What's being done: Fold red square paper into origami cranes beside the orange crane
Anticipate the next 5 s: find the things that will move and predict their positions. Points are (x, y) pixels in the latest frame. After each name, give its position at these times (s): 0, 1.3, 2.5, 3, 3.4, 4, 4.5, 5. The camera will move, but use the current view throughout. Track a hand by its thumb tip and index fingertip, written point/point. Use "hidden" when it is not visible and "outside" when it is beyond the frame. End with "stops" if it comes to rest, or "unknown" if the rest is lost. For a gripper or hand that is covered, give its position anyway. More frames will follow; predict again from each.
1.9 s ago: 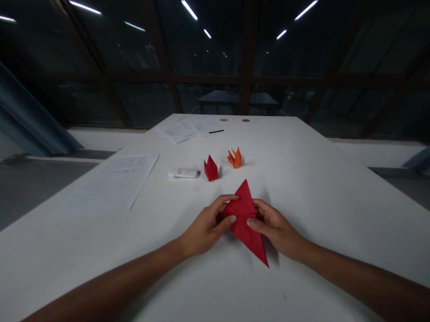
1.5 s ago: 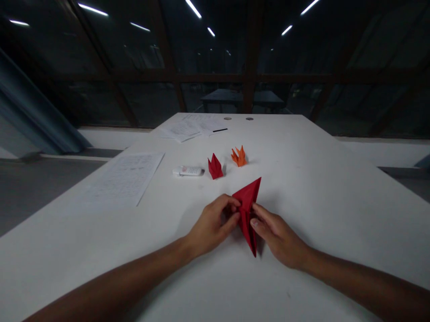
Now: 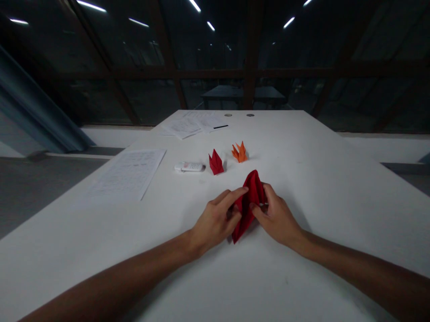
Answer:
red origami paper sheet: (248, 205) (241, 200) (245, 206) (243, 205) (243, 206) (240, 213) (243, 203) (243, 205)
left hand: (236, 210)/(247, 191) (230, 191)/(231, 189) (242, 207)/(240, 199) (240, 210)/(235, 203) (239, 213)/(237, 207) (230, 199)/(228, 208) (236, 194)/(231, 181) (236, 201)/(233, 182)
right hand: (253, 203)/(251, 190) (260, 202)/(251, 193) (252, 204)/(249, 193) (256, 212)/(250, 207) (256, 211)/(249, 205) (257, 203)/(253, 198) (255, 193)/(252, 190) (254, 201)/(249, 188)

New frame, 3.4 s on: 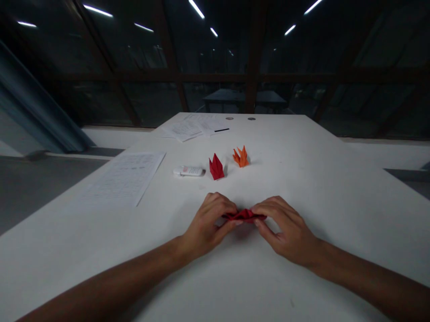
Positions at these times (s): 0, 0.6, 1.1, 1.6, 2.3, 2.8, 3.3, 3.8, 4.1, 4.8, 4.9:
red origami paper sheet: (245, 216) (242, 224) (244, 212) (244, 214) (239, 212) (240, 212) (240, 213) (240, 221) (246, 230) stops
left hand: (240, 223)/(238, 216) (231, 207)/(228, 217) (237, 203)/(232, 187) (237, 209)/(235, 189) (230, 202)/(229, 189) (231, 203)/(231, 191) (231, 203)/(232, 191) (231, 211)/(238, 196) (239, 227)/(249, 219) (250, 248)/(250, 224) (248, 253)/(251, 227)
right hand: (259, 222)/(252, 215) (260, 213)/(255, 207) (257, 202)/(254, 197) (256, 209)/(251, 195) (260, 220)/(249, 198) (262, 220)/(249, 206) (264, 218)/(248, 209) (256, 226)/(250, 227) (253, 226)/(248, 220) (252, 228)/(251, 225) (253, 227)/(251, 225)

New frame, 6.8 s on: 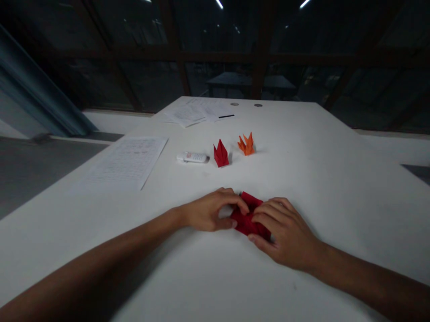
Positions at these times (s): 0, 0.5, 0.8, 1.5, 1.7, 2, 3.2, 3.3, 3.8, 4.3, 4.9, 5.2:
red origami paper sheet: (250, 217) (250, 220) (249, 219) (250, 222) (250, 220) (250, 220) (250, 225) (252, 224) (251, 228) (250, 229) (248, 223) (247, 223)
left hand: (238, 225)/(249, 217) (248, 214)/(250, 198) (247, 216)/(249, 195) (243, 214)/(249, 201) (242, 210)/(247, 201) (243, 208)/(245, 203) (243, 214)/(247, 215) (244, 217)/(247, 216) (242, 214)/(247, 214) (245, 219)/(245, 214) (240, 204)/(254, 196) (239, 203)/(254, 202)
right hand: (251, 235)/(252, 223) (255, 225)/(249, 215) (254, 226)/(246, 218) (255, 225)/(248, 203) (255, 225)/(252, 209) (255, 225)/(250, 215) (259, 223)/(255, 206) (257, 223)/(253, 204) (251, 234)/(247, 219) (251, 237)/(246, 219) (257, 225)/(252, 202) (256, 225)/(252, 209)

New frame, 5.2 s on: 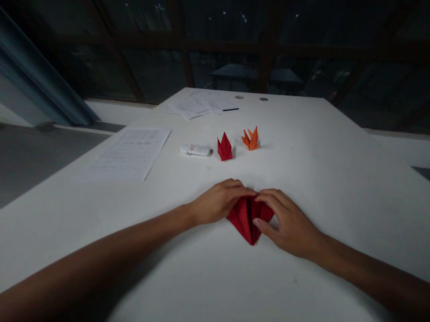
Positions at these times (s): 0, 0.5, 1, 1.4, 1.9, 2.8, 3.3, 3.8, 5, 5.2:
red origami paper sheet: (249, 216) (252, 216) (253, 219) (256, 214) (252, 204) (247, 212) (237, 213) (235, 209) (245, 208) (246, 209)
left hand: (242, 196)/(257, 196) (249, 210)/(245, 208) (239, 217)/(246, 213) (251, 227)/(246, 211) (246, 192)/(244, 185) (251, 185)/(242, 196) (241, 184)/(241, 189) (239, 177)/(240, 186) (240, 180)/(241, 177) (244, 193)/(244, 177)
right hand: (258, 219)/(255, 203) (256, 220)/(255, 200) (267, 216)/(256, 205) (270, 199)/(265, 202) (266, 202)/(267, 189) (260, 216)/(254, 209) (255, 225)/(248, 217) (253, 241)/(242, 232) (257, 223)/(257, 225) (259, 221)/(260, 226)

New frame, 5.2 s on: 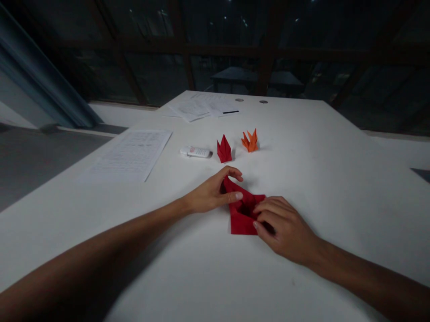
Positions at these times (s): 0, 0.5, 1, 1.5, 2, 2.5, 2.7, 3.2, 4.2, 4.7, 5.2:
red origami paper sheet: (244, 210) (242, 209) (242, 209) (250, 214) (249, 203) (253, 194) (254, 192) (247, 203) (253, 213) stops
left hand: (242, 195)/(242, 178) (240, 189)/(236, 172) (230, 172)/(230, 166) (236, 195)/(240, 171) (235, 186)/(234, 172) (232, 181)/(228, 169) (233, 182)/(231, 170) (220, 188)/(235, 174) (242, 213)/(256, 195) (243, 213)/(255, 201) (242, 213)/(257, 199)
right hand: (257, 222)/(258, 227) (254, 225)/(247, 221) (254, 224)/(249, 222) (261, 208)/(258, 202) (260, 205)/(261, 191) (270, 191)/(269, 184) (270, 194)/(275, 187) (264, 225)/(250, 230) (267, 203)/(264, 189) (266, 205)/(263, 189) (265, 208)/(261, 192)

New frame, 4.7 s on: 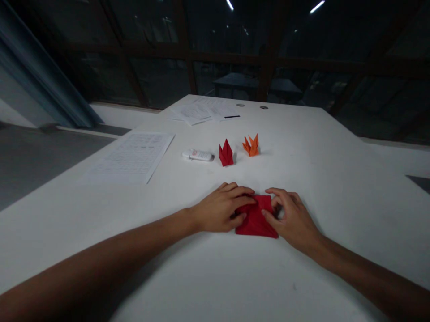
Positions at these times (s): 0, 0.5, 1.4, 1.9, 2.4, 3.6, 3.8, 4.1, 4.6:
left hand: (245, 217)/(256, 205) (244, 217)/(258, 203) (249, 226)/(258, 208) (244, 242)/(262, 210) (251, 210)/(258, 208) (249, 213)/(257, 206) (246, 208)/(256, 201) (245, 208)/(255, 191) (245, 210)/(252, 186)
right hand: (268, 209)/(264, 193) (267, 212)/(263, 196) (258, 227)/(255, 224) (257, 229)/(254, 226) (262, 220)/(258, 209) (258, 221)/(255, 222) (258, 225)/(253, 226) (255, 236)/(249, 233) (254, 237)/(247, 229)

